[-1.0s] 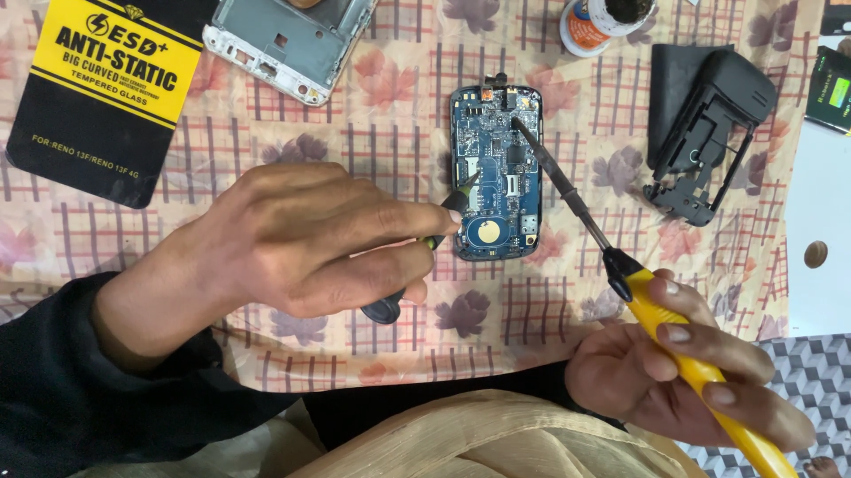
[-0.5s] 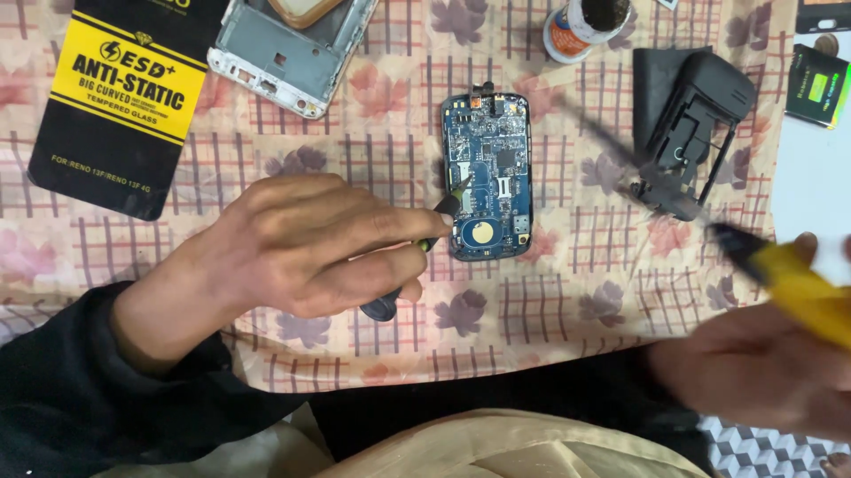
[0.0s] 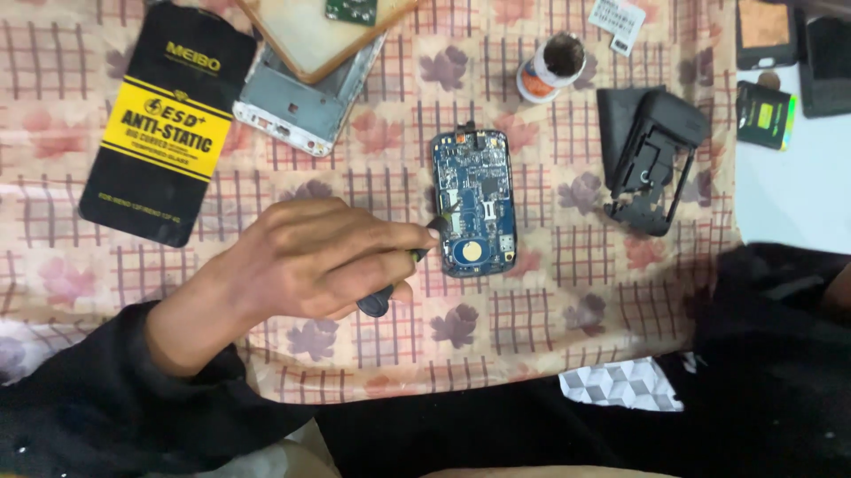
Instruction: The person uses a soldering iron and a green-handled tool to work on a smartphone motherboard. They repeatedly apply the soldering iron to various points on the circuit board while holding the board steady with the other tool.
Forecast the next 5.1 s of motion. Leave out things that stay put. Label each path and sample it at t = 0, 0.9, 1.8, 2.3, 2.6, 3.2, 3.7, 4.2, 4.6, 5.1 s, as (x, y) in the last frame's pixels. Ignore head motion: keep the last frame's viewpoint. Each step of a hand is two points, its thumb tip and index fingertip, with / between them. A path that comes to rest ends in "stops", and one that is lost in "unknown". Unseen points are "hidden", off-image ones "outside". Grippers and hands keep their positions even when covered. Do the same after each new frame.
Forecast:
yellow soldering iron: (765, 209) (834, 59) (757, 86) (771, 125) (744, 165) (687, 201) (669, 203) (664, 214) (660, 219) (654, 244)
green and black handled tool: (415, 255) (420, 266) (426, 258) (397, 237) (395, 235) (402, 237) stops
left hand: (414, 263)/(406, 256) (417, 268)/(418, 265) (421, 268)/(419, 265) (411, 245)/(395, 224) (410, 250)/(386, 227) (412, 259)/(387, 237) (413, 258)/(394, 237) stops
right hand: (838, 237)/outside outside (787, 120)/(777, 73) outside/(829, 141) (809, 221)/(817, 164) (733, 246)/(814, 205) (709, 247)/(786, 226) (684, 254)/(762, 236) (676, 256)/(749, 230) (636, 282)/(712, 269)

